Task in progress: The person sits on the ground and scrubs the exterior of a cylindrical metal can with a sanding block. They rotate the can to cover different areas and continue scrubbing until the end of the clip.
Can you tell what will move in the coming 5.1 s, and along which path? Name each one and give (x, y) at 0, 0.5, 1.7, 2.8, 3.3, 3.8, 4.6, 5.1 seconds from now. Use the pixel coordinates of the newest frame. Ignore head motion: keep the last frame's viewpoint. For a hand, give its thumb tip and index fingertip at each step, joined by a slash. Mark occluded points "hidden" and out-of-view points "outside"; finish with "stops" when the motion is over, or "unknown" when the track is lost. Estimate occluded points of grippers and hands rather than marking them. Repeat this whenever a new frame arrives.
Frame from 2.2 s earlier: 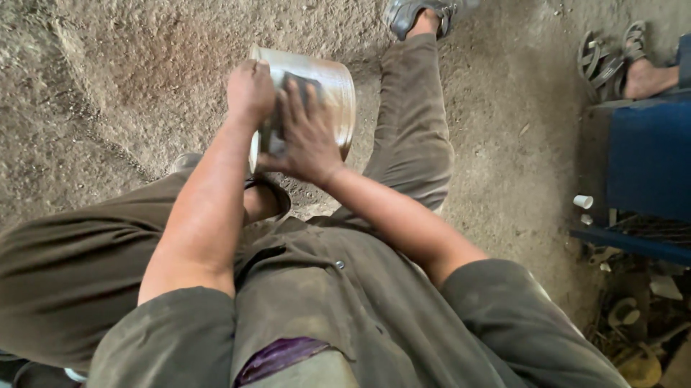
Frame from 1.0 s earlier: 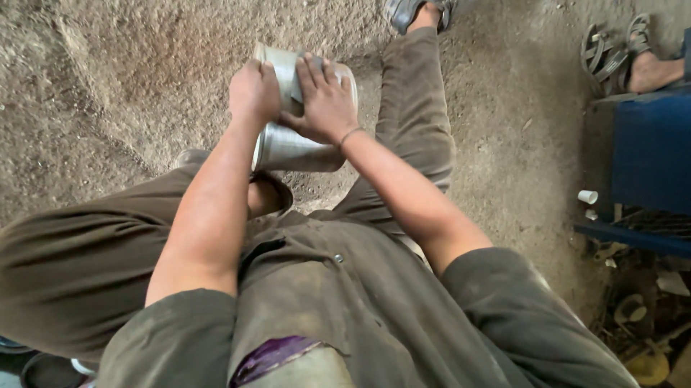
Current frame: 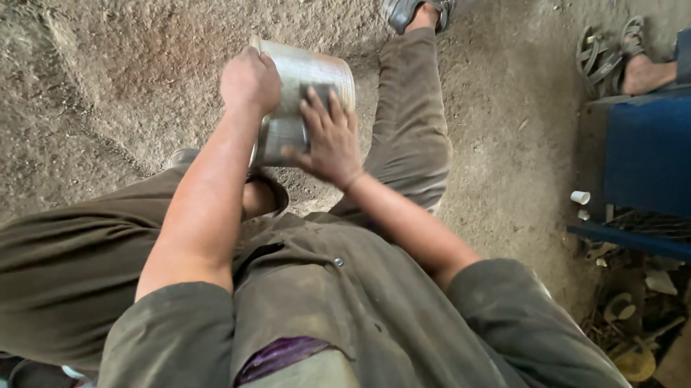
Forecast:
dark gray sanding pad: (321, 114) (317, 76) (318, 92) (323, 68) (318, 71) (325, 107) (318, 68) (319, 72)
left hand: (264, 53)/(259, 64) (256, 69)/(268, 79) (264, 64)/(267, 73) (264, 68)/(258, 77) (265, 79)/(258, 84) (265, 85)/(258, 86) (259, 78)/(255, 86) (261, 86)/(256, 93)
right hand: (283, 152)/(307, 102) (302, 79)/(303, 71) (302, 76)/(302, 68) (313, 47)/(312, 52) (306, 53)/(307, 61) (315, 91)/(314, 81) (308, 51)/(308, 52) (308, 55)/(308, 55)

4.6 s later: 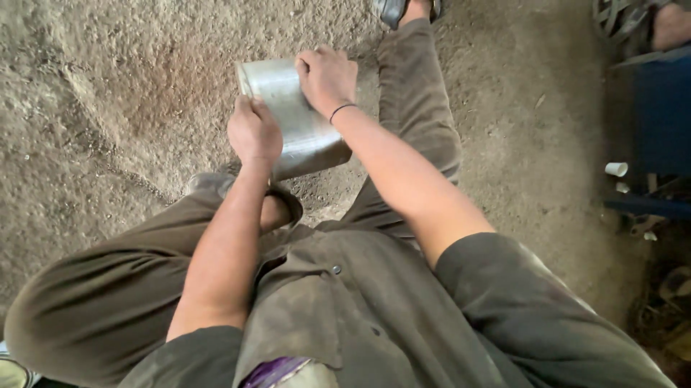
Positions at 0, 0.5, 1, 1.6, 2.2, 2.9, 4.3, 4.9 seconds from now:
cylindrical metal can: (296, 119) (298, 122) (296, 119) (294, 120) (296, 116) (299, 114) (305, 111) (307, 106)
dark gray sanding pad: (314, 78) (316, 81) (331, 117) (344, 116) (348, 108) (345, 85) (348, 136) (347, 135)
left hand: (258, 97)/(256, 105) (261, 104)/(258, 111) (261, 103)/(256, 111) (261, 103)/(257, 112) (261, 89)/(255, 101) (260, 82)/(257, 95) (265, 80)/(262, 90) (267, 67)/(264, 80)
right hand: (302, 62)/(302, 63) (303, 66)/(303, 66) (319, 105)/(318, 95) (330, 107)/(334, 94) (334, 95)/(338, 82) (335, 65)/(340, 58) (331, 123)/(339, 113) (331, 125)/(338, 116)

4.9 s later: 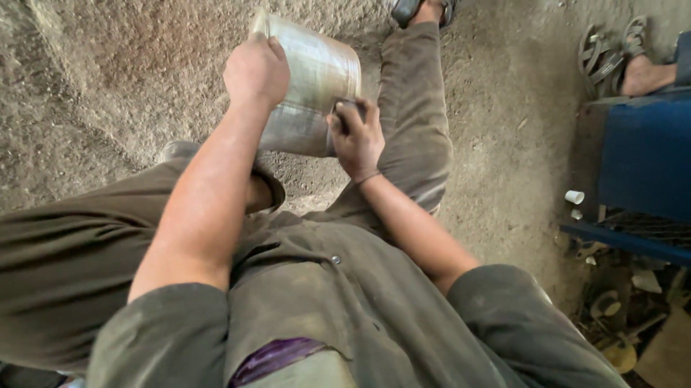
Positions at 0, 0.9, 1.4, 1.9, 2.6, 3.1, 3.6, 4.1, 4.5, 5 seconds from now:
dark gray sanding pad: (344, 125) (338, 67) (336, 86) (337, 113) (338, 81) (331, 85) (345, 105) (349, 105) (355, 129) (352, 133)
left hand: (272, 38)/(265, 51) (269, 44)/(260, 59) (268, 51)/(261, 62) (267, 54)/(260, 64) (267, 55)/(260, 68) (266, 59)/(260, 69) (266, 58)/(259, 73) (264, 59)/(258, 72) (265, 57)/(259, 73) (264, 53)/(257, 69)
right hand: (331, 112)/(339, 103) (324, 51)/(332, 46) (321, 67)/(329, 61) (319, 99)/(326, 90) (327, 60)/(335, 55) (319, 67)/(326, 60) (333, 89)/(336, 78) (340, 87)/(344, 79) (340, 115)/(347, 105) (338, 118)/(344, 108)

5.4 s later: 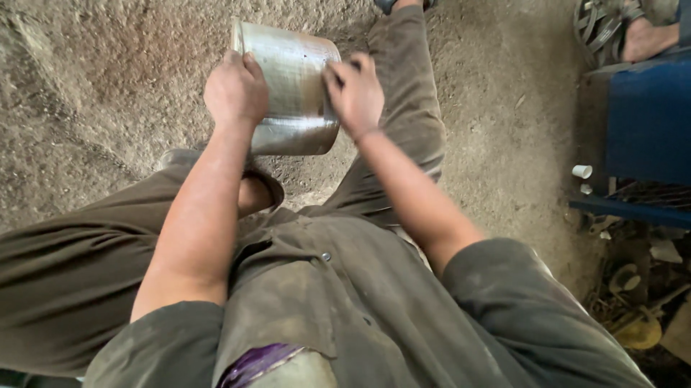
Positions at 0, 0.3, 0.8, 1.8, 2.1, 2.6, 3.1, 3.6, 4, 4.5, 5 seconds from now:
cylindrical metal can: (288, 89) (288, 89) (288, 89) (287, 89) (287, 89) (287, 89) (288, 91) (289, 102) stops
dark gray sanding pad: (339, 89) (340, 103) (338, 114) (337, 116) (335, 106) (335, 102) (333, 84) (335, 85) (339, 99) (337, 117) (334, 131)
left hand: (247, 54)/(243, 69) (248, 55)/(243, 70) (248, 56)/(243, 72) (248, 56)/(242, 72) (248, 56)/(243, 71) (248, 57)/(244, 72) (250, 61)/(246, 78) (254, 84)/(248, 94) (255, 86)/(246, 97) (255, 86)/(247, 96) (253, 79)/(250, 92)
right hand: (324, 72)/(330, 65) (327, 86)/(332, 78) (323, 97)/(331, 89) (323, 101)/(330, 91) (322, 90)/(328, 76) (329, 89)/(333, 68) (327, 70)/(329, 56) (331, 68)/(328, 57) (338, 84)/(333, 73) (333, 105)/(331, 89) (330, 120)/(330, 101)

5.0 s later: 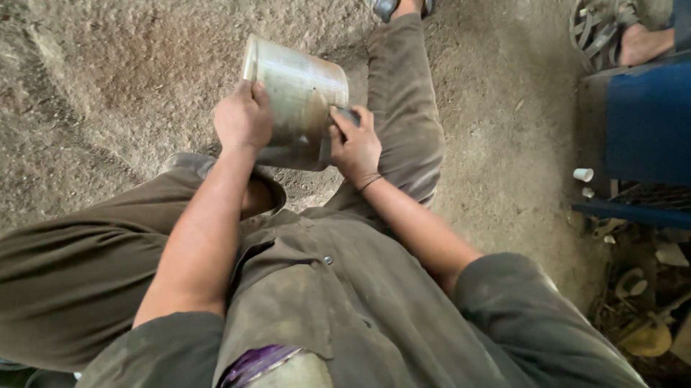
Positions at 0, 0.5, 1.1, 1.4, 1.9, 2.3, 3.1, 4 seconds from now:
cylindrical metal can: (294, 107) (290, 104) (290, 109) (290, 112) (224, 90) (222, 102) (222, 101) (233, 125)
dark gray sanding pad: (337, 135) (332, 102) (341, 96) (359, 107) (336, 129) (333, 144) (352, 181) (346, 169)
left hand: (257, 85)/(255, 98) (253, 87)/(246, 93) (247, 81)/(245, 93) (252, 80)/(248, 85) (172, 51)/(165, 61) (188, 73)/(150, 75) (190, 85)/(133, 71) (176, 71)/(91, 51)
right hand: (332, 124)/(332, 106) (327, 88)/(339, 68) (343, 82)/(350, 55) (367, 92)/(384, 65) (339, 112)/(350, 85) (337, 128)/(348, 97) (361, 175)/(379, 128) (349, 157)/(340, 139)

